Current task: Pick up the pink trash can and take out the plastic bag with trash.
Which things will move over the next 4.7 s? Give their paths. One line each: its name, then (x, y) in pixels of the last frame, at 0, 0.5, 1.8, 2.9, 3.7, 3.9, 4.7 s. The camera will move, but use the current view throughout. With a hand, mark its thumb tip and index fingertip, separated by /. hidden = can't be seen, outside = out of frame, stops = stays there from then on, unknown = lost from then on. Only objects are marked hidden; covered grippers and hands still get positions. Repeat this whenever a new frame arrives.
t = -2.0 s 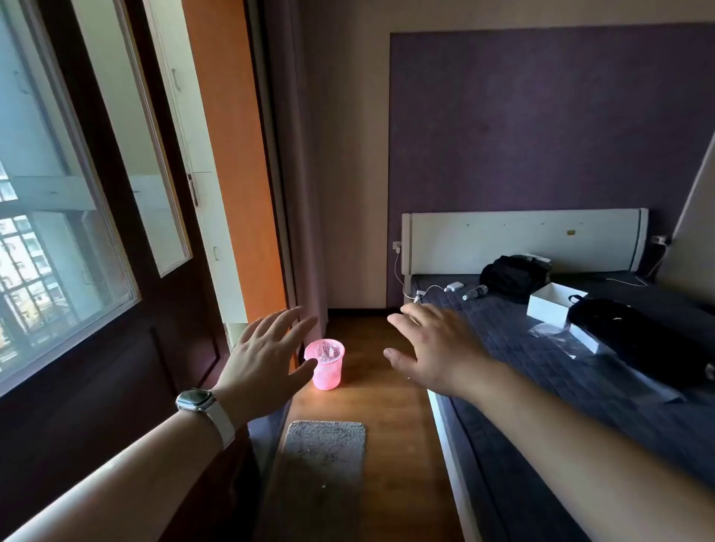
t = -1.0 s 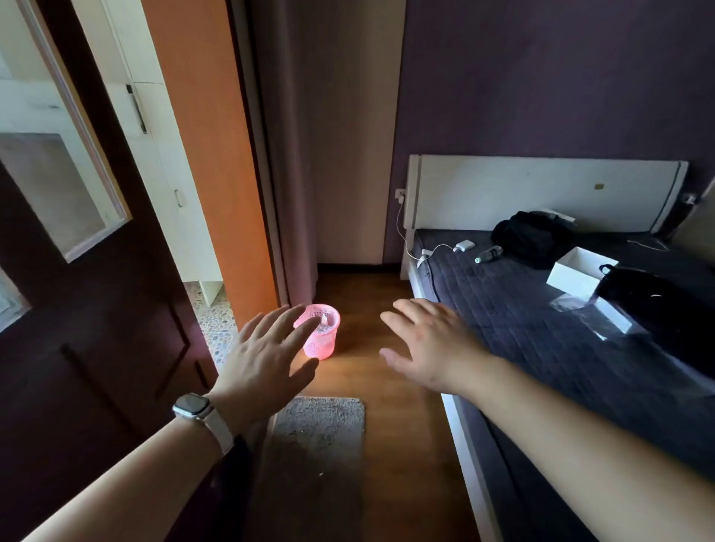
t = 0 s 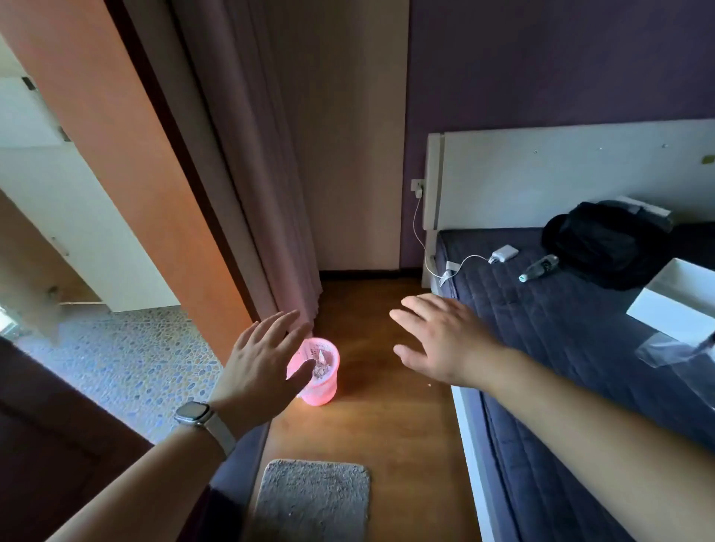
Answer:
pink plastic trash can: (317, 373) (317, 373) (317, 373) (317, 373) (313, 367) (314, 366) (320, 357)
left hand: (311, 361)/(306, 328) (327, 280)/(322, 258) (273, 233)/(255, 239) (303, 375)/(289, 385) (304, 389)/(306, 386) (307, 390)/(307, 388) (303, 385)/(307, 385)
right hand: (399, 347)/(402, 320) (374, 263)/(374, 249) (298, 214)/(288, 217) (316, 337)/(306, 337) (310, 338)/(307, 342) stops

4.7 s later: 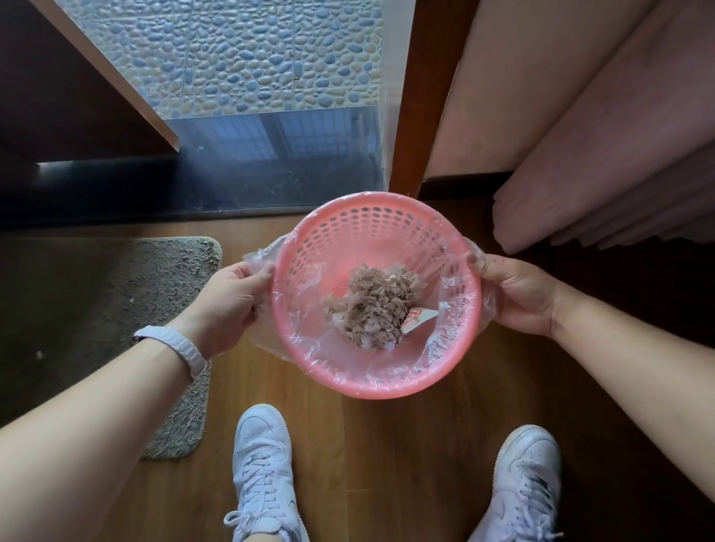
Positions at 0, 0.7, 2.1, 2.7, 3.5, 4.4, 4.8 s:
translucent plastic bag with trash: (375, 305) (379, 306) (379, 313) (392, 318) (398, 346) (541, 520) hidden
left hand: (278, 266)/(284, 279) (284, 260)/(278, 281) (302, 222)/(307, 234) (304, 277)/(289, 260) (266, 335)/(270, 348) (355, 265)/(347, 274) (527, 246)/(485, 239)
right hand: (463, 255)/(443, 258) (462, 263)/(475, 275) (456, 240)/(449, 236) (477, 231)/(474, 232) (502, 328)/(505, 336) (641, 296)/(621, 303) (615, 244)/(570, 272)

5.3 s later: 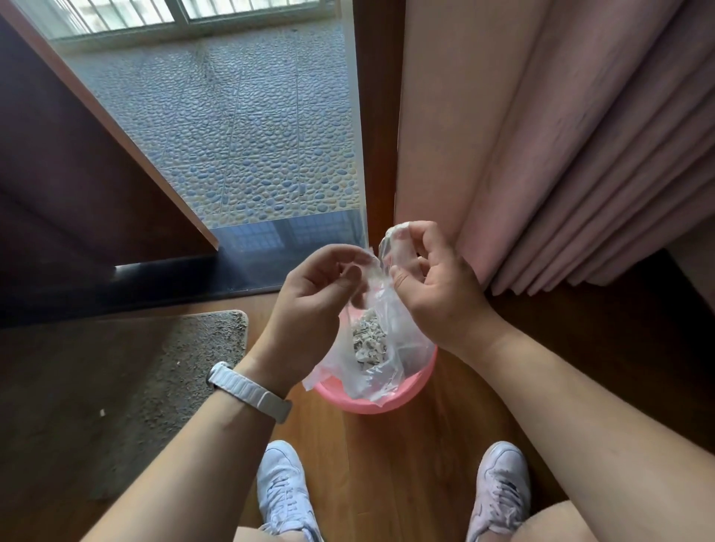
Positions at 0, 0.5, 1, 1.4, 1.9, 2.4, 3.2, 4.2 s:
translucent plastic bag with trash: (372, 333) (373, 352) (374, 339) (383, 353) (381, 344) (374, 335) (370, 337) (371, 325)
left hand: (360, 272)/(372, 263) (372, 277)/(376, 267) (360, 258)/(367, 263) (399, 291)/(378, 276) (384, 284)/(373, 281) (375, 276)/(360, 277) (362, 270)/(344, 273) (339, 254)/(340, 259)
right hand: (394, 258)/(391, 240) (369, 287)/(354, 262) (385, 258)/(388, 262) (388, 253)/(388, 257) (400, 255)/(399, 261) (371, 294)/(367, 290) (377, 297)/(363, 263) (400, 250)/(399, 254)

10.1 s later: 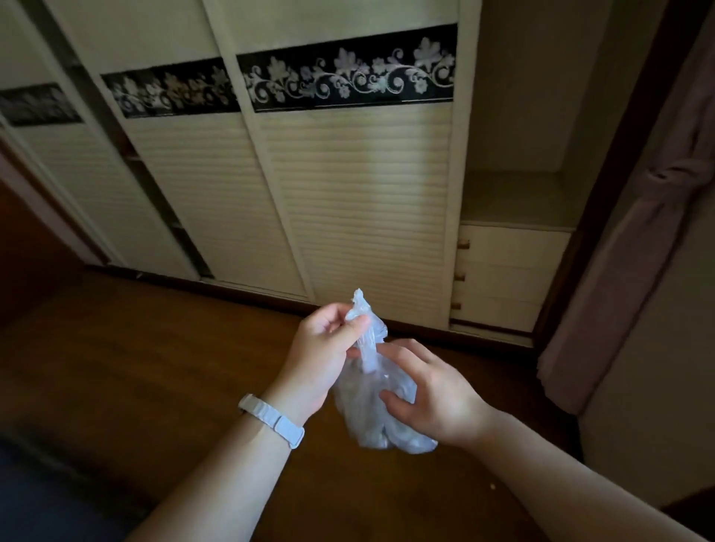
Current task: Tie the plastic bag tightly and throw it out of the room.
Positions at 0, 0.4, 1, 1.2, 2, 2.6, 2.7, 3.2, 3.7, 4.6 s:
translucent plastic bag with trash: (374, 389) (323, 304) (199, 242) (174, 230) (131, 195) (48, 207) (27, 210) outside outside outside
left hand: (364, 317)/(368, 319) (309, 255)/(310, 254) (187, 212)/(190, 216) (162, 202)/(165, 204) (115, 177)/(118, 179) (27, 193)/(30, 192) (7, 196)/(10, 195) outside outside outside
right hand: (382, 394)/(375, 346) (331, 310)/(323, 276) (209, 242)/(207, 228) (186, 233)/(181, 218) (137, 202)/(127, 196) (53, 211)/(42, 204) (31, 213)/(23, 208) outside outside outside

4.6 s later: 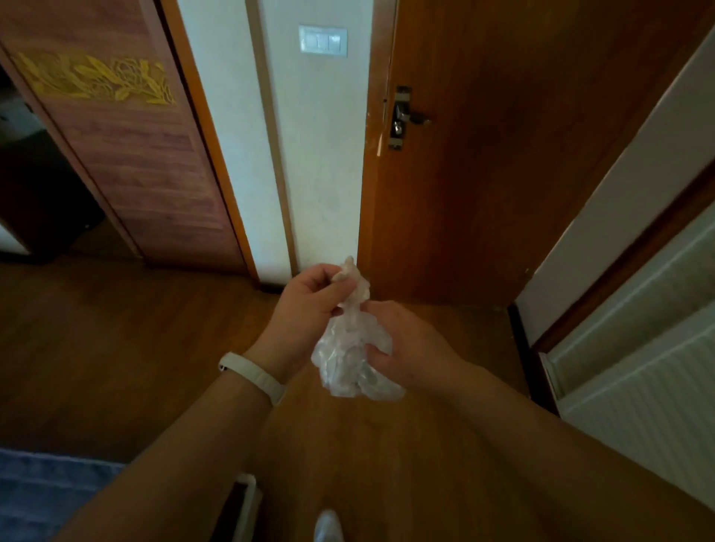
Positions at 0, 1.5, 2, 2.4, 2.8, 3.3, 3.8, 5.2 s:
translucent plastic bag with trash: (350, 346) (292, 176) (293, 179) (314, 225) (325, 260) (332, 269) (328, 259) hidden
left hand: (348, 277)/(354, 283) (296, 150)/(296, 155) (296, 157)/(298, 165) (314, 213)/(316, 216) (326, 250)/(328, 250) (332, 260)/(333, 260) (328, 249)/(332, 248) (361, 154)/(374, 151)
right hand: (354, 339)/(360, 303) (300, 185)/(301, 171) (301, 187)/(307, 177) (315, 231)/(319, 222) (327, 265)/(331, 257) (334, 275)/(338, 265) (337, 255)/(341, 257) (371, 153)/(393, 158)

